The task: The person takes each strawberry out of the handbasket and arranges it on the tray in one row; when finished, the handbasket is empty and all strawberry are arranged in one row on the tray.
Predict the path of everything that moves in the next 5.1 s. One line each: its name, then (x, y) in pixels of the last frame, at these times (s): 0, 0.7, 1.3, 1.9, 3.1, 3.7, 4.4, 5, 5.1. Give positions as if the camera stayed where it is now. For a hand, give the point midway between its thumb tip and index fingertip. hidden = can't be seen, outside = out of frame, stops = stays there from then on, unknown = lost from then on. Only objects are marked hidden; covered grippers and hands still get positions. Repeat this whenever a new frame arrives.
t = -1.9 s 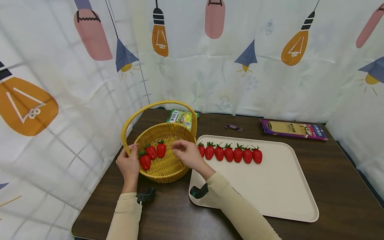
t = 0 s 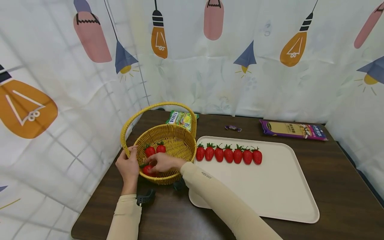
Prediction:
red strawberry: (148, 170) (160, 168) (185, 150) (211, 153) (263, 146) (273, 156) (268, 157) stops
right hand: (139, 170) (147, 167) (176, 146) (203, 149) (259, 141) (269, 152) (267, 154) (266, 153) (268, 150)

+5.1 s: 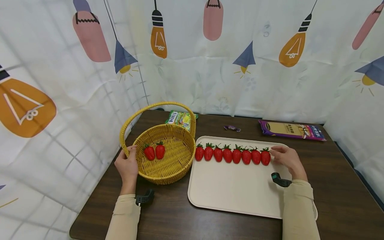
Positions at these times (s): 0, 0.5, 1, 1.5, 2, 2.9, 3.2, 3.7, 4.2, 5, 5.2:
red strawberry: (160, 151) (160, 151) (160, 151) (160, 151) (160, 151) (160, 152) (160, 152) (156, 160) (157, 163) (170, 152) (181, 150)
right hand: (267, 150) (256, 136) (216, 143) (185, 145) (165, 148) (151, 150) (150, 153) (146, 162) (147, 168) (161, 152) (172, 149)

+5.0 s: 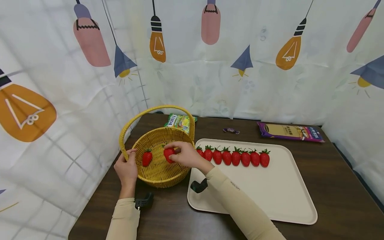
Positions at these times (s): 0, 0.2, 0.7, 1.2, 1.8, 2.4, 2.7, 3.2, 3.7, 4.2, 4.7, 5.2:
red strawberry: (170, 155) (181, 153) (212, 152) (236, 148) (265, 147) (281, 157) (280, 160) (277, 160) stops
right hand: (160, 154) (172, 151) (205, 150) (230, 145) (261, 143) (278, 154) (276, 157) (273, 157) (272, 158) (271, 159) (277, 150) (244, 139)

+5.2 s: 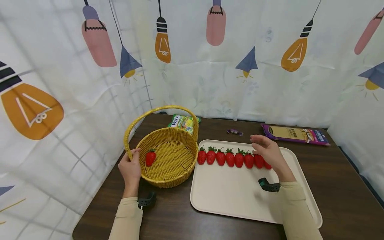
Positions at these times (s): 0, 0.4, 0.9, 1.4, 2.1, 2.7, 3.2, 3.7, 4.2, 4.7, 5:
red strawberry: (150, 158) (150, 158) (150, 158) (150, 158) (150, 159) (150, 158) (146, 163) (147, 170) (155, 167) (170, 158) (182, 160)
right hand: (248, 141) (211, 144) (182, 149) (161, 155) (145, 156) (140, 158) (136, 164) (136, 173) (143, 168) (161, 158) (173, 158)

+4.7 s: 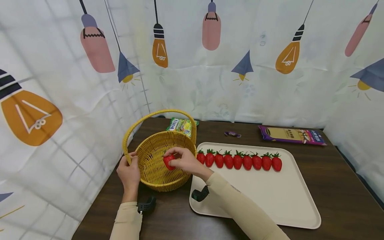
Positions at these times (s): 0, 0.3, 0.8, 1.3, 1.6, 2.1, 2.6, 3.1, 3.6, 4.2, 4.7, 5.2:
red strawberry: (169, 161) (181, 162) (210, 159) (238, 155) (253, 152) (278, 152) (293, 157) (290, 163) (287, 165) stops
right hand: (159, 161) (172, 161) (202, 158) (231, 154) (247, 149) (274, 148) (288, 153) (286, 161) (284, 163) (286, 159) (287, 156) (300, 144)

